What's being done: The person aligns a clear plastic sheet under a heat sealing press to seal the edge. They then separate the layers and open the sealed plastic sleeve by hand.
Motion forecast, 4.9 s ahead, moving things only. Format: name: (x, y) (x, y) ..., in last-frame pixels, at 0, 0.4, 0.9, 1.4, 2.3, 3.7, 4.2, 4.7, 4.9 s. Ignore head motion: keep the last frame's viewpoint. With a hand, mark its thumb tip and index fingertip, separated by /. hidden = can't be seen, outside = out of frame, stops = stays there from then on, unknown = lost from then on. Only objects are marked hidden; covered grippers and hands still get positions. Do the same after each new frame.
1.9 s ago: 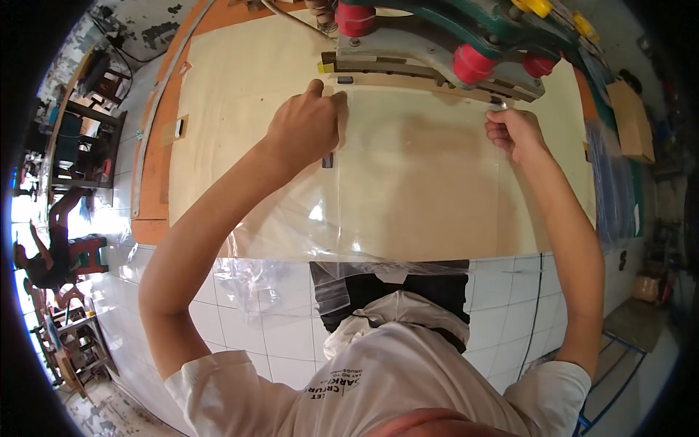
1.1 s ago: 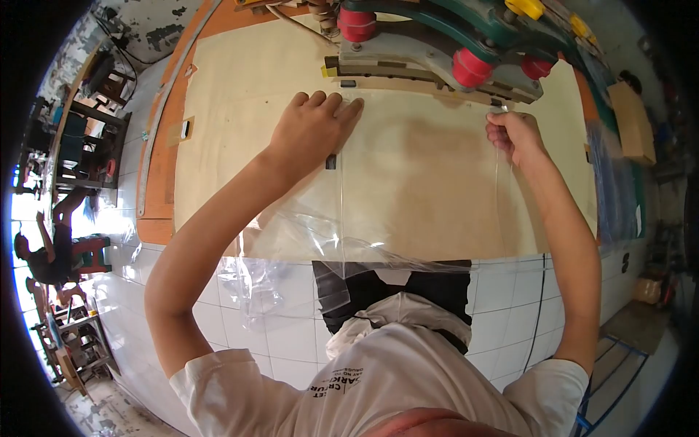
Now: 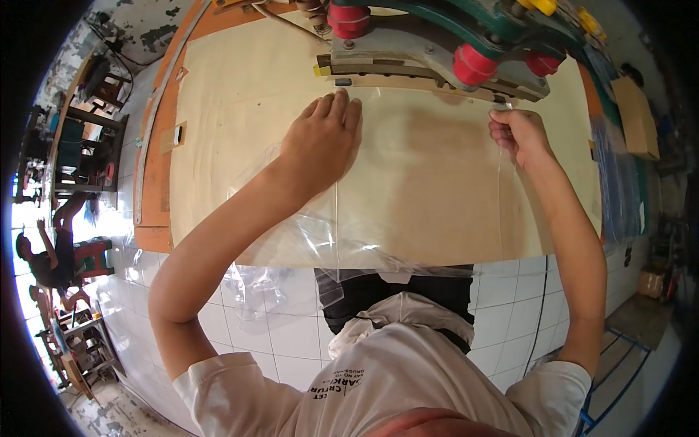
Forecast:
clear plastic sleeve: (388, 193) (389, 194) (388, 194) (395, 195) (397, 194) (405, 192) stops
left hand: (342, 134)/(351, 101) (345, 132)/(349, 102) (355, 128)/(363, 99) (353, 128)/(366, 98) (356, 128)/(367, 98) (350, 133)/(375, 98) (351, 130)/(376, 98) (356, 132)/(374, 96) (356, 132)/(374, 97)
right hand: (491, 112)/(494, 118) (493, 113)/(494, 118) (494, 112)/(495, 118) (494, 112)/(495, 117) (490, 107)/(492, 110) (510, 120)/(506, 111) stops

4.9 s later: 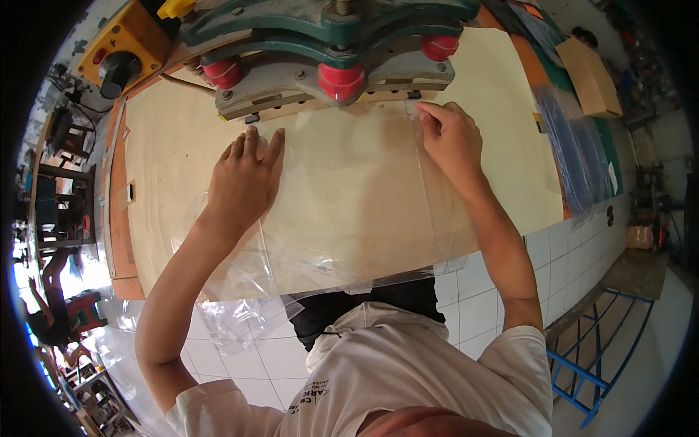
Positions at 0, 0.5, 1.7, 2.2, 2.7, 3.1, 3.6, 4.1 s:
clear plastic sleeve: (324, 213) (322, 211) (324, 212) (319, 213) (312, 219) (303, 216) (302, 208) (302, 208)
left hand: (267, 167)/(276, 130) (262, 168)/(275, 130) (266, 164)/(272, 129) (256, 172)/(265, 135) (259, 177)/(262, 146) (260, 178)/(259, 145) stops
right hand: (424, 117)/(421, 108) (425, 119)/(419, 109) (427, 119)/(420, 107) (423, 119)/(419, 108) (402, 130)/(409, 111) stops

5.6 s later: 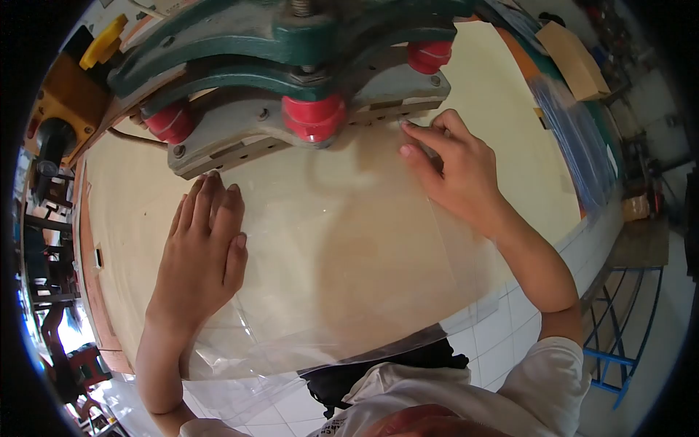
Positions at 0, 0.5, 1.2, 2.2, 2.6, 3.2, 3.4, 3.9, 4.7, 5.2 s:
clear plastic sleeve: (317, 268) (321, 267) (307, 266) (293, 283) (281, 274) (275, 268) stops
left hand: (229, 238)/(231, 190) (230, 237)/(231, 190) (226, 238)/(224, 193) (212, 251)/(209, 199) (208, 252)/(205, 204) stops
right hand: (410, 152)/(411, 133) (411, 153)/(414, 136) (405, 153)/(405, 133) (401, 150)/(403, 129) (398, 148)/(399, 127) stops

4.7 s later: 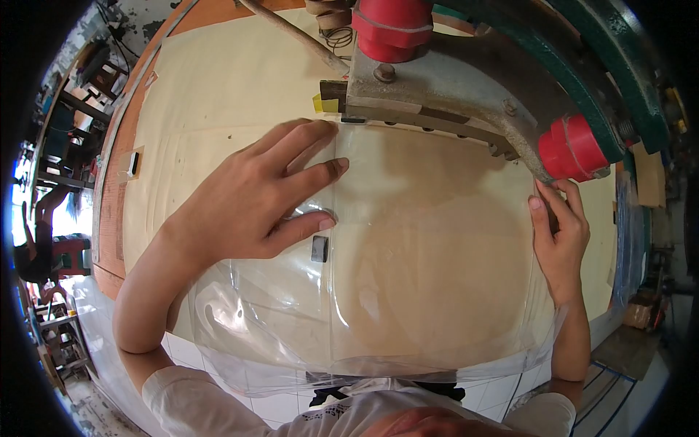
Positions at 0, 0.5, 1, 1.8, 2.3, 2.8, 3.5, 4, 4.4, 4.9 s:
left hand: (325, 223)/(336, 166) (328, 221)/(336, 166) (327, 221)/(335, 164) (330, 221)/(335, 163) (329, 219)/(336, 162) (331, 217)/(335, 162) (333, 217)/(334, 165) (350, 216)/(345, 166) stops

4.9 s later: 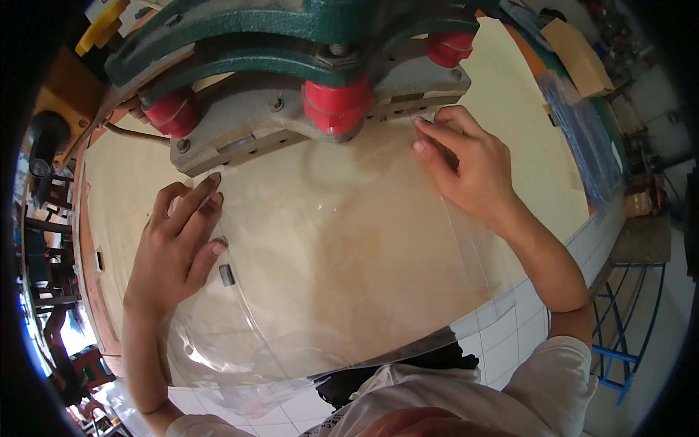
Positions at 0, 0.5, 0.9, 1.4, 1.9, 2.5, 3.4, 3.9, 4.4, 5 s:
clear plastic sleeve: (321, 269) (317, 268) (304, 256) stops
left hand: (225, 243)/(214, 203) (217, 245)/(208, 202) (156, 254)/(167, 220) (119, 308)/(124, 296) (113, 308)/(117, 297) (111, 314)/(116, 301) (110, 308)/(113, 295) stops
right hand: (422, 146)/(424, 129) (425, 145)/(427, 128) (457, 155)/(450, 142) (574, 186)/(561, 186) (574, 190)/(560, 195) (575, 191)/(560, 198) (573, 189)/(558, 192) (573, 190)/(558, 192) unknown

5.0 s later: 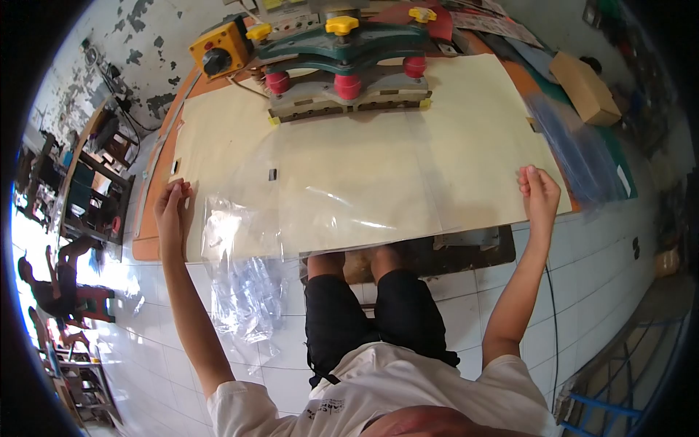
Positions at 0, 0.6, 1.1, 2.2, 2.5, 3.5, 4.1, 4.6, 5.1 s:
clear plastic sleeve: (328, 188) (328, 188) (331, 187) (313, 210) (355, 236) (406, 279) (399, 281) (387, 284) (369, 293)
left hand: (176, 188)/(182, 182) (176, 184)/(183, 178) (178, 187)/(184, 182) (177, 188)/(184, 182) (164, 191)/(171, 183) (258, 327)/(257, 286) (347, 254)/(345, 241) (376, 235)/(369, 239) (382, 238)/(378, 226)
right hand: (530, 166)/(520, 172) (441, 148)/(442, 139) (417, 128)/(423, 133) (410, 142)/(408, 148) (484, 199)/(471, 192) (527, 247)/(506, 245) (487, 255)/(477, 245) (470, 250)/(462, 243) (421, 254)/(424, 262)

